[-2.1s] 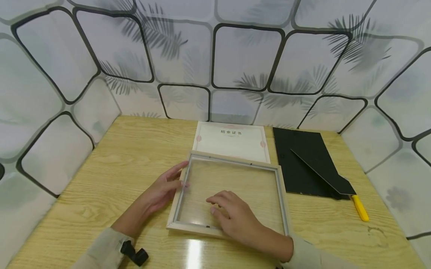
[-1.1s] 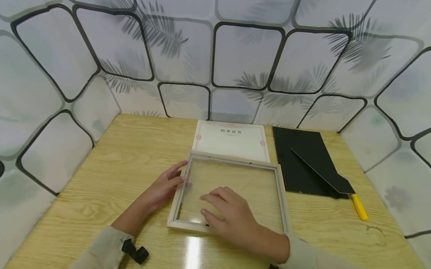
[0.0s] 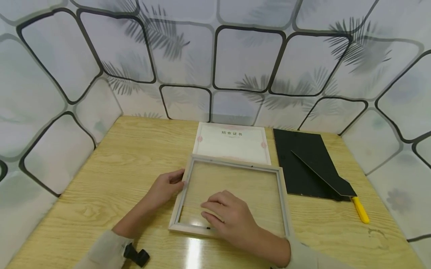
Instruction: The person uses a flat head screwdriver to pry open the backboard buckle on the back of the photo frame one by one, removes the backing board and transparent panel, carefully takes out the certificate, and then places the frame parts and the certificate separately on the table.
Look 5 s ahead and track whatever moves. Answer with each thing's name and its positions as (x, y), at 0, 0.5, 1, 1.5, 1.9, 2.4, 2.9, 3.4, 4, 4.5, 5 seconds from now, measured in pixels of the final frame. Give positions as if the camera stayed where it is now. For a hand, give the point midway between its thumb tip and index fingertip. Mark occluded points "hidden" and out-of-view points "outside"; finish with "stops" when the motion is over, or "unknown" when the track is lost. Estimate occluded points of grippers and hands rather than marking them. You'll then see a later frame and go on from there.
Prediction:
transparent panel: (231, 194) (231, 195) (231, 193) (244, 165) (282, 165) (303, 165) (297, 168) (279, 179) (270, 191) (271, 195) (268, 195)
right hand: (201, 210) (201, 210) (208, 198) (260, 159) (303, 142) (342, 134) (339, 150) (329, 163) (326, 169) (325, 173) (321, 176)

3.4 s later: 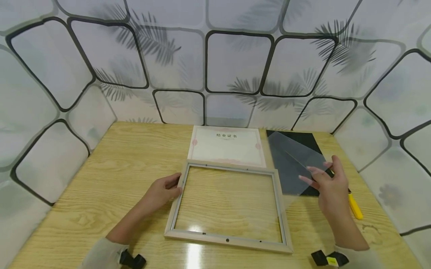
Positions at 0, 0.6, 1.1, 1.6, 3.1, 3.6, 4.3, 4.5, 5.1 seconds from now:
transparent panel: (273, 179) (264, 192) (266, 195) (263, 195) (257, 196) (257, 197) (259, 196) stops
right hand: (321, 161) (318, 167) (318, 171) (314, 174) (305, 188) (302, 192) (305, 190) (303, 195) (305, 188)

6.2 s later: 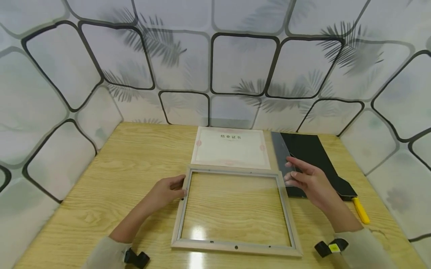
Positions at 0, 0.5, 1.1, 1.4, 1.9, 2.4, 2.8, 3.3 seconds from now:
transparent panel: (248, 164) (225, 151) (197, 148) (182, 147) (164, 147) (153, 147) stops
right hand: (288, 164) (264, 148) (232, 144) (217, 145) (199, 146) (184, 147) stops

